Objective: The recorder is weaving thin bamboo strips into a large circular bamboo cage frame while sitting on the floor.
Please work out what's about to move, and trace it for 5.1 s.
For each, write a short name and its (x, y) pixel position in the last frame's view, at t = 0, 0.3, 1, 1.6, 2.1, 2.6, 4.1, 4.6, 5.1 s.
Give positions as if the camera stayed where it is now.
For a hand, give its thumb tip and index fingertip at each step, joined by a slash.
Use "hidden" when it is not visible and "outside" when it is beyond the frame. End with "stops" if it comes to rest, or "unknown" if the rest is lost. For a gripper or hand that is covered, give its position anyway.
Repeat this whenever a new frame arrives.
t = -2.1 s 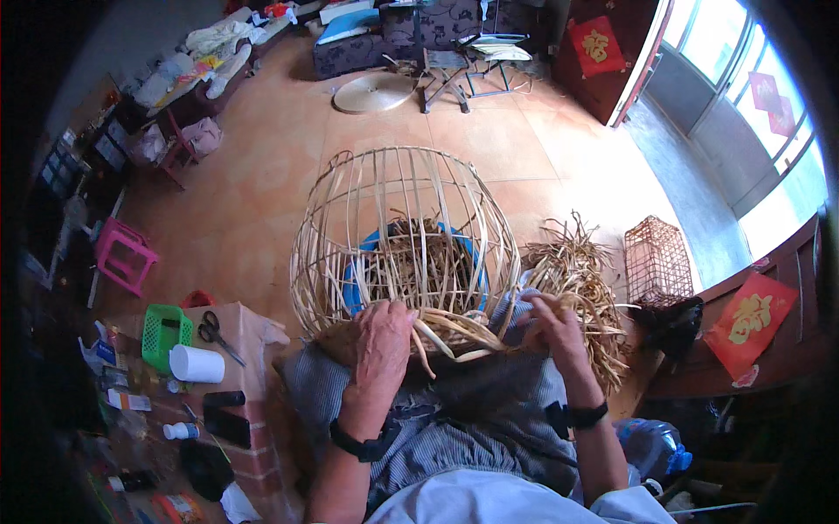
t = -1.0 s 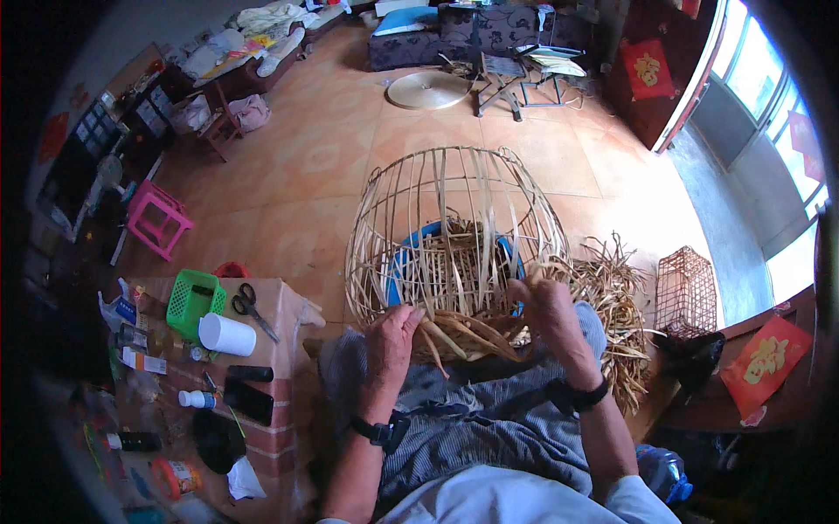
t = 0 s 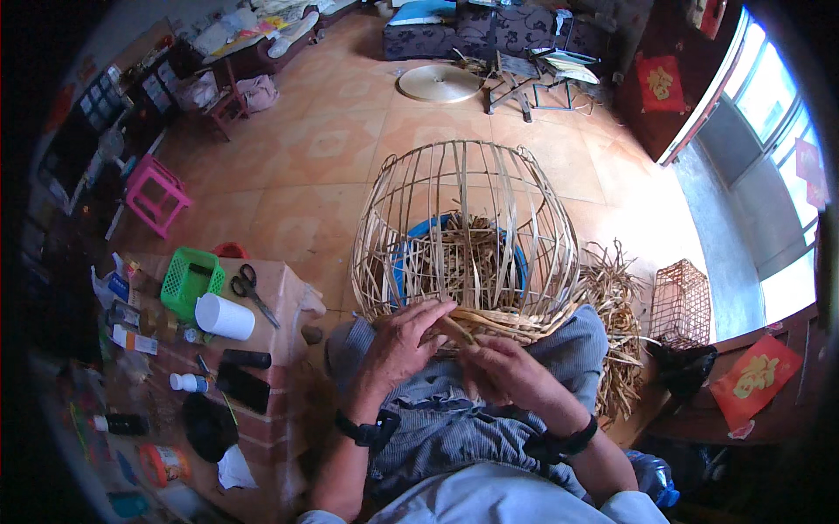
large round bamboo basket frame: (465, 244) (460, 246) (464, 244) (462, 246) (461, 245) (460, 246) (480, 248) (488, 249) (494, 249)
left hand: (440, 329)/(452, 304) (448, 318)/(447, 301) (447, 302)/(445, 288) (454, 287)/(449, 287) (444, 298)/(443, 296) (459, 289)/(450, 291) (443, 317)/(449, 309) (427, 308)/(430, 301) (418, 307)/(421, 300)
right hand: (472, 347)/(461, 366) (550, 301)/(531, 303) (453, 284)/(467, 269) (460, 279)/(464, 280) (454, 293)/(458, 272) (459, 278)/(455, 264) (481, 345)/(483, 333) (612, 318)/(616, 321) (588, 368)/(590, 365)

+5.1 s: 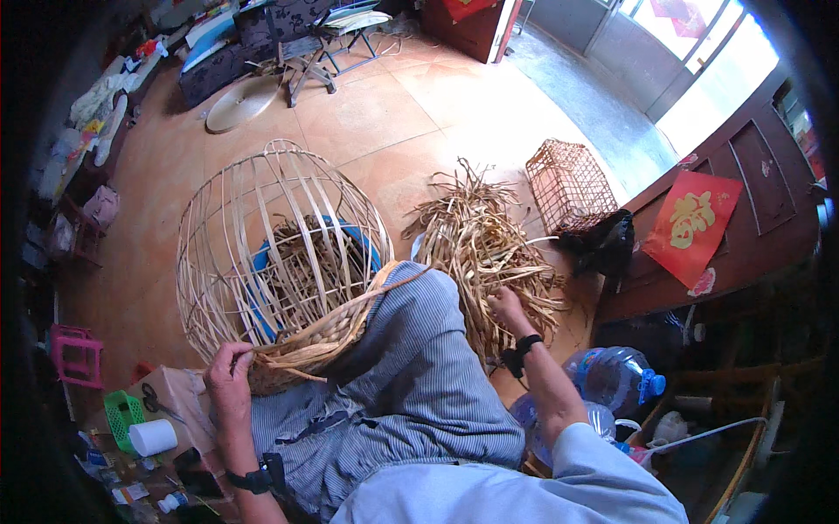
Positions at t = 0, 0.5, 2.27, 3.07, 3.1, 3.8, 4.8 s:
large round bamboo basket frame: (283, 262) (282, 260) (243, 293) (248, 289) (246, 287) stops
dried tan weaving strip: hidden (492, 245) (330, 323) (333, 315) (331, 314) (331, 311) hidden
left hand: (247, 356)/(244, 350) (248, 354)/(246, 348) (269, 352)/(262, 347) (263, 357)/(260, 344) (263, 355)/(260, 343) (268, 347)/(269, 338) (272, 346)/(265, 339)
right hand: (486, 298)/(488, 293) (494, 270)/(497, 267) (304, 359)/(307, 348) (310, 372)/(301, 348) (309, 372)/(300, 348) (285, 398)/(296, 395) (288, 346)/(289, 323)

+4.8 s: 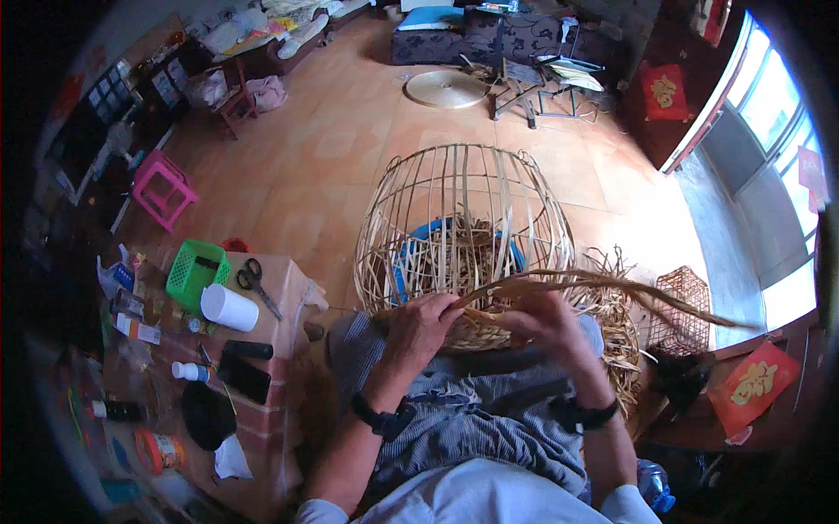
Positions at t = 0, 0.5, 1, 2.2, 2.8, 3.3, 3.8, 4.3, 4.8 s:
large round bamboo basket frame: (464, 246) (465, 246) (461, 246) (474, 245) (476, 248) (478, 248) (476, 247) (477, 246) (492, 247)
left hand: (459, 309)/(454, 300) (458, 299)/(455, 299) (459, 297)/(457, 300) (486, 273)/(480, 250) (435, 307)/(433, 307) (444, 320)/(443, 305) (441, 316)/(450, 300) (450, 310)/(457, 298) (430, 305)/(434, 289)
right hand: (505, 318)/(503, 301) (475, 259)/(479, 251) (473, 264)/(472, 262) (474, 317)/(488, 307) (485, 326)/(482, 329) (531, 357)/(525, 373) (569, 359)/(568, 374) (482, 316)/(488, 304) (508, 328)/(512, 321)

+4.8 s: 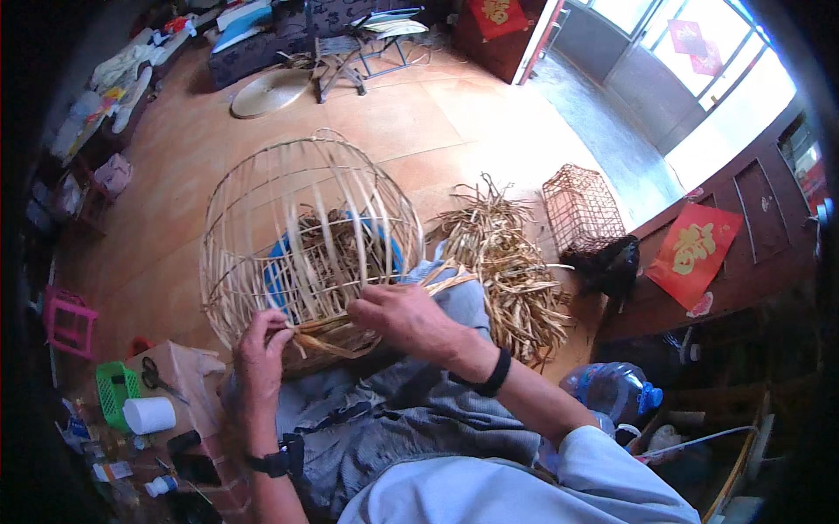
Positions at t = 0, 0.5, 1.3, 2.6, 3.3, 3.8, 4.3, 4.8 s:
large round bamboo basket frame: (312, 249) (322, 249) (318, 249) (280, 264) (285, 258) stops
dried tan weaving strip: hidden (509, 278) (535, 269) (360, 316) (360, 310) (362, 312) (360, 311) (369, 303)
left hand: (285, 333)/(279, 316) (275, 334)/(270, 324) (289, 330)/(289, 318) (303, 321)/(303, 316) (308, 319)/(301, 301) (306, 327)/(302, 320) stops
right hand: (363, 325)/(364, 316) (509, 288)/(514, 282) (536, 277)/(534, 275) (383, 325)/(389, 320) (380, 317)/(391, 319) (373, 333)/(386, 329) (397, 314)/(398, 302) (344, 357)/(339, 343)

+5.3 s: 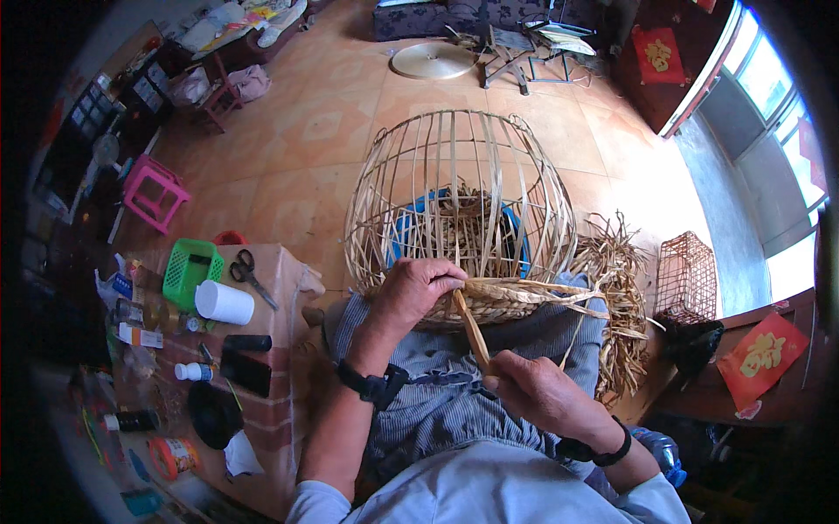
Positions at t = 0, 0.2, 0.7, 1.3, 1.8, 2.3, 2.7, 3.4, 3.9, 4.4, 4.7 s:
large round bamboo basket frame: (460, 219) (462, 219) (462, 220) (461, 218) (465, 218) (477, 216) (477, 215) (460, 212) (456, 217) (462, 218) (464, 218)
left hand: (457, 281)/(461, 275) (453, 298)/(464, 276) (469, 295)/(464, 277) (464, 319)/(465, 268) (476, 312)/(465, 277) (452, 288)/(452, 258) (460, 277)/(460, 266) (478, 277)/(474, 267) (375, 246)/(378, 245) (304, 272)/(296, 266) (332, 274)/(319, 258)
right hand: (486, 388)/(497, 378) (506, 355)/(494, 377) (510, 310)/(504, 298) (461, 250)/(470, 241) (468, 283)/(466, 260) (472, 277)/(476, 270) (480, 286)/(484, 272) (485, 280)/(491, 270) (526, 276)/(542, 277) (501, 288)/(511, 281) (593, 262)/(582, 267)

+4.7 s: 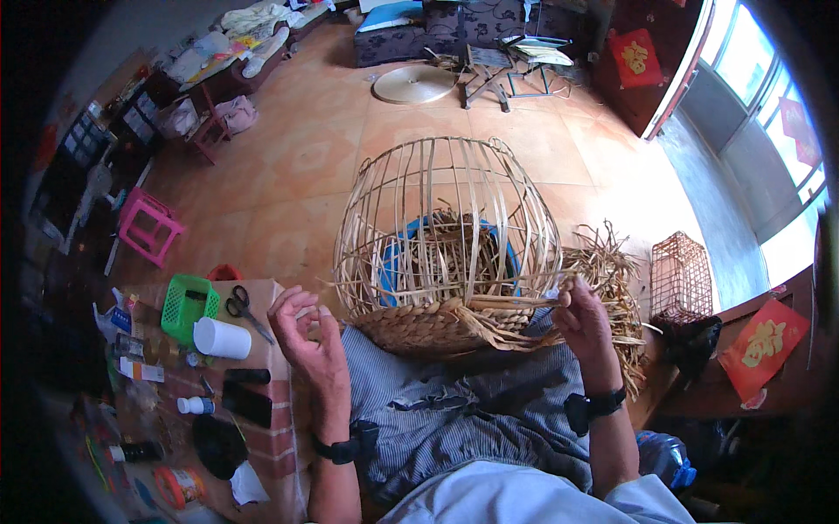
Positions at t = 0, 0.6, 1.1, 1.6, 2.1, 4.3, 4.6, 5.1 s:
left hand: (323, 309)/(309, 294) (446, 307)/(453, 283) (441, 297)/(445, 285) (435, 299)/(436, 289) (449, 328)/(460, 293) (466, 309)/(468, 287) (467, 295)/(460, 288) (471, 286)/(466, 286)
right hand: (580, 276)/(569, 283) (593, 321)/(595, 331) (501, 304)/(506, 292) (546, 324)/(546, 314) (474, 344)/(488, 327) (485, 251)/(488, 245) (480, 248)/(489, 246) (495, 260)/(498, 256)

